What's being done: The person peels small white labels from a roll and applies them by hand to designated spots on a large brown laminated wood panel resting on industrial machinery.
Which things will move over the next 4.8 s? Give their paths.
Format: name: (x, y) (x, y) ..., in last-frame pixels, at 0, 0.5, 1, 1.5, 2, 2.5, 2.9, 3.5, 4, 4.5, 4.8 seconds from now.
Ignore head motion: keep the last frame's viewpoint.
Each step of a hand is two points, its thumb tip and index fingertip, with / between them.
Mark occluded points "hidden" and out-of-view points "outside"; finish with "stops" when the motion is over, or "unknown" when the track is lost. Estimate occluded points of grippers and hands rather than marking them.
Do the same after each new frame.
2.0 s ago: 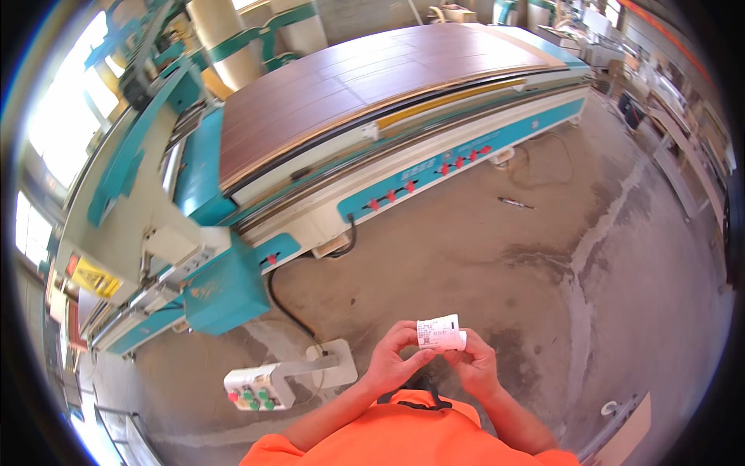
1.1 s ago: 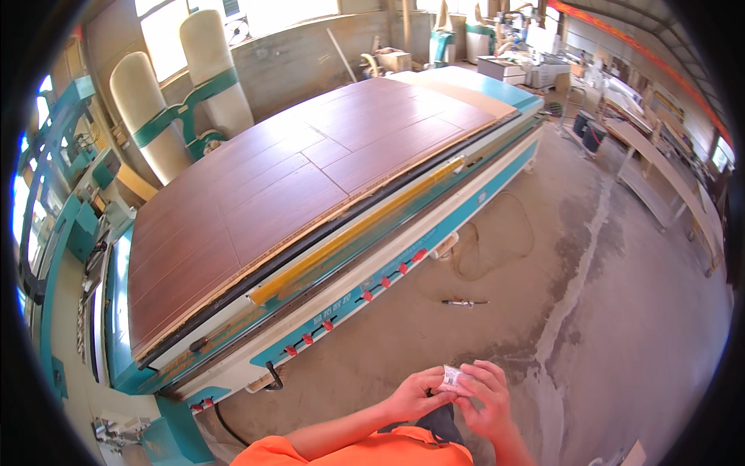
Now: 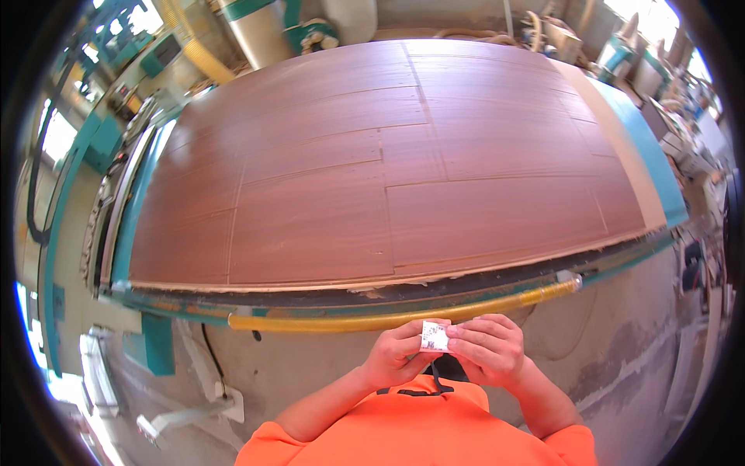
white label roll: (435, 336) (462, 301) (441, 335) (453, 320) (455, 314) (448, 316) (435, 307) (380, 324) (307, 352) (277, 357) (278, 344)
small white label: hidden hidden (466, 210) (511, 210) stops
small white label: hidden hidden hidden hidden hidden hidden hidden hidden hidden (261, 268) (345, 179)
left hand: (437, 352)/(446, 341) (453, 312)/(459, 298) (450, 343)/(452, 330) (461, 328)/(461, 315) (462, 325)/(460, 315) (454, 322)/(449, 313) (431, 310)/(432, 310) (387, 337)/(385, 327) (316, 355)/(318, 349) (281, 363)/(278, 355) (280, 351)/(279, 345)
right hand: (459, 345)/(456, 342) (492, 292)/(496, 286) (473, 213)/(474, 212) (517, 218)/(518, 218) (502, 248)/(502, 219) (487, 262)/(490, 232) (461, 314)/(461, 305) (402, 327)/(400, 307) (321, 348)/(313, 340) (276, 266)/(276, 262) (361, 180)/(362, 181)

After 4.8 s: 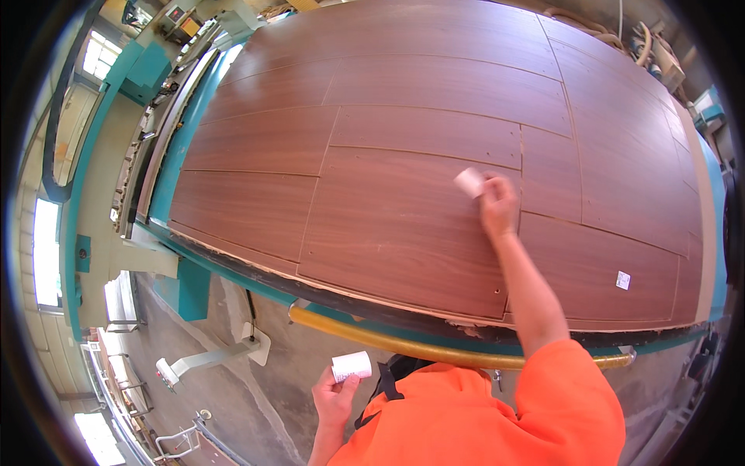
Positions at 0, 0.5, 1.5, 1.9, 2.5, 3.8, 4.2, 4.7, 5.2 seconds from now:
white label roll: (352, 366) (358, 346) (307, 333) (255, 343) (236, 337) (223, 303) (251, 327) (346, 340) (439, 332)
small white label: (470, 182) (439, 260) stops
small white label: hidden hidden hidden hidden (223, 252) (265, 213) stops
left hand: (354, 375)/(352, 366) (359, 355)/(361, 347) (311, 346)/(313, 333) (267, 349)/(270, 343) (238, 346)/(239, 341) (216, 304)/(227, 303) (255, 342)/(256, 334) (346, 351)/(353, 347) (443, 335)/(442, 337)
right hand: (484, 185)/(485, 186) (453, 288)/(450, 267) (327, 346)/(332, 338) (266, 349)/(249, 339) (237, 246)/(239, 247) (263, 290)/(262, 274) (258, 332)/(266, 333) (354, 358)/(352, 347) (455, 340)/(454, 335)

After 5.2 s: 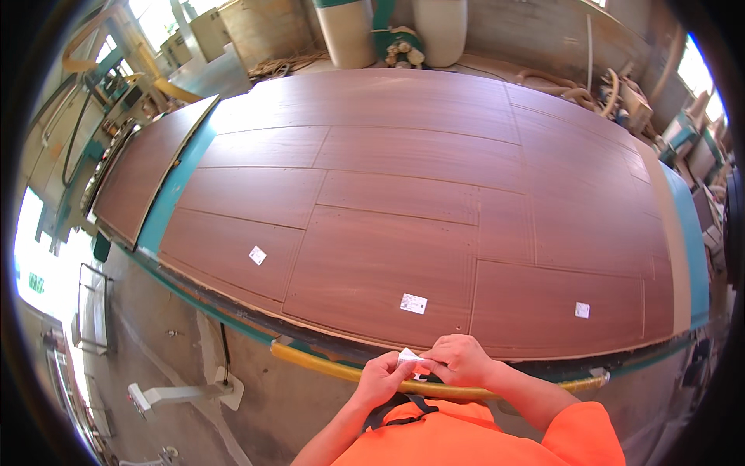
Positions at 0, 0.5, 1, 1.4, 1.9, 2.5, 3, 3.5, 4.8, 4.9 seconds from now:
white label roll: (411, 360) (391, 320) (389, 322) (376, 287) (375, 289) (400, 312) (524, 328) (580, 401) (646, 345) (646, 341)
small white label: hidden (394, 234) (440, 165) (416, 194) stops
left hand: (414, 363)/(414, 367) (390, 335)/(396, 329) (384, 330)/(390, 327) (367, 290)/(376, 292) (366, 288)/(375, 290) (403, 319)/(404, 310) (520, 355)/(528, 345) (571, 415)/(580, 405) (645, 354)/(644, 349) (645, 351)/(643, 346)
right hand: (425, 365)/(424, 362) (402, 237)/(401, 239) (449, 171)/(450, 172) (417, 218)/(417, 199) (422, 266)/(418, 248) (413, 320)/(413, 311) (558, 360)/(576, 338) (589, 414)/(596, 409) (664, 271)/(662, 272) (661, 267)/(659, 268)

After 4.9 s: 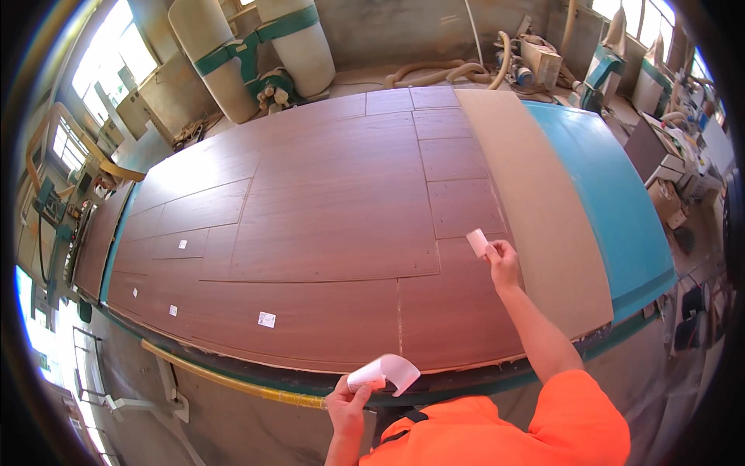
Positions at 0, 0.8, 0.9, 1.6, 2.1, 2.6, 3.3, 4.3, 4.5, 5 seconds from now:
white label roll: (381, 373) (383, 281) (387, 267) (394, 255) (389, 254) (394, 263) (376, 264) (388, 228) stops
small white label: (477, 242) (467, 199) (463, 206) stops
left hand: (369, 387)/(369, 379) (378, 284)/(381, 286) (384, 271)/(388, 274) (393, 265)/(396, 262) (390, 264)/(392, 258) (391, 269)/(392, 263) (367, 265)/(371, 266) (387, 232)/(389, 234) (392, 230)/(392, 227) (387, 239)/(386, 235)
right hand: (488, 248)/(487, 249) (479, 209)/(479, 205) (474, 225)/(472, 214) (408, 261)/(411, 257) (408, 246)/(410, 241) (405, 246)/(406, 248) (466, 157)/(467, 155) (401, 227)/(398, 221) (403, 221)/(402, 218) (409, 120)/(409, 122)

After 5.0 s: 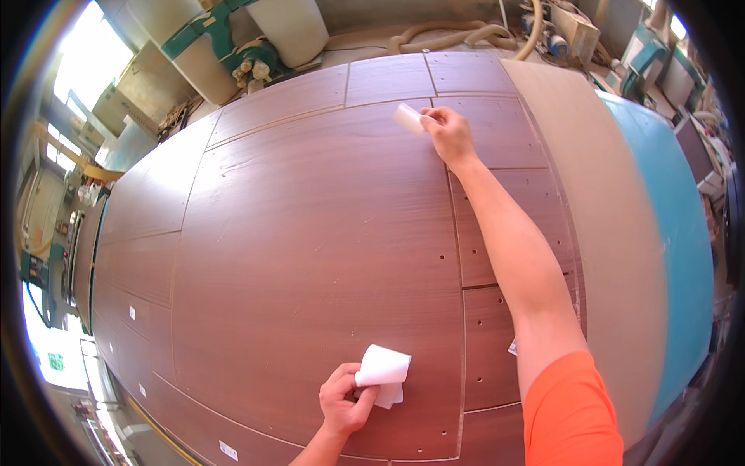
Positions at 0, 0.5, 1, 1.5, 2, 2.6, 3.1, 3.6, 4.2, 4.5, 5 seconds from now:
white label roll: (383, 369) (378, 370) (374, 351) (349, 401) (324, 453) (311, 460) (327, 456) (323, 452) outside outside outside
small white label: (410, 118) (475, 131) (483, 136) stops
small white label: hidden hidden hidden hidden hidden hidden (265, 373) (308, 409) (315, 413) stops
left hand: (376, 383)/(374, 378) (373, 385)/(373, 379) (367, 361)/(375, 360) (352, 428)/(356, 420) (324, 462)/(329, 460) outside outside (313, 465)/outside outside outside outside
right hand: (425, 119)/(424, 122) (475, 142)/(479, 127) (485, 204)/(486, 176) (375, 417)/(388, 410) outside (321, 459)/(326, 458) (301, 355)/(304, 356) (344, 421)/(333, 398) (383, 465)/(381, 444) outside outside

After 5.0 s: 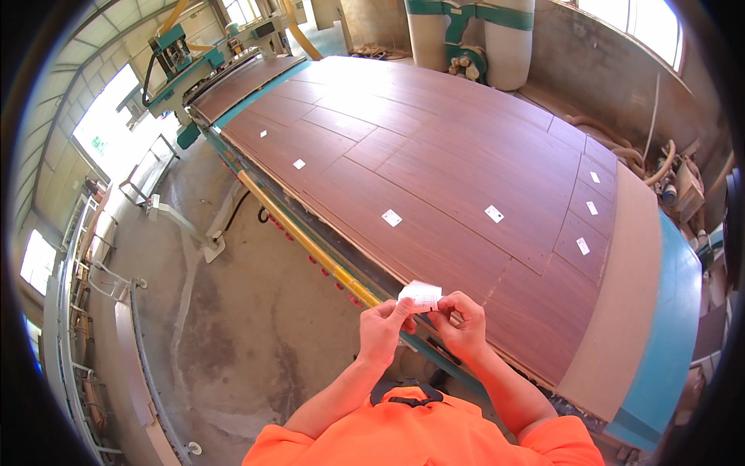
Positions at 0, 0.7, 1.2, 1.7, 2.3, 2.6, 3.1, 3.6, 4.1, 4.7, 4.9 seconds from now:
white label roll: (419, 298) (260, 271) (234, 242) (239, 192) (270, 170) (268, 170) (257, 163) (261, 154) (262, 131) (268, 128) (272, 131)
small white label: hidden hidden hidden hidden (260, 159) (288, 140) (288, 111) stops
left hand: (407, 300)/(414, 307) (253, 289)/(249, 287) (229, 249)/(229, 249) (239, 194)/(241, 193) (265, 176)/(264, 177) (262, 170)/(264, 169) (251, 166)/(252, 166) (256, 155)/(259, 154) (259, 130)/(259, 133) (269, 132)/(267, 132) (272, 136)/(271, 135)
right hand: (434, 312)/(438, 310) (266, 280)/(272, 281) (238, 245)/(245, 247) (246, 191)/(244, 185) (277, 170)/(278, 171) (302, 146)/(302, 147) (295, 116)/(296, 114) (284, 134)/(292, 124) (264, 134)/(266, 131) (268, 133)/(268, 128) (272, 136)/(273, 133)

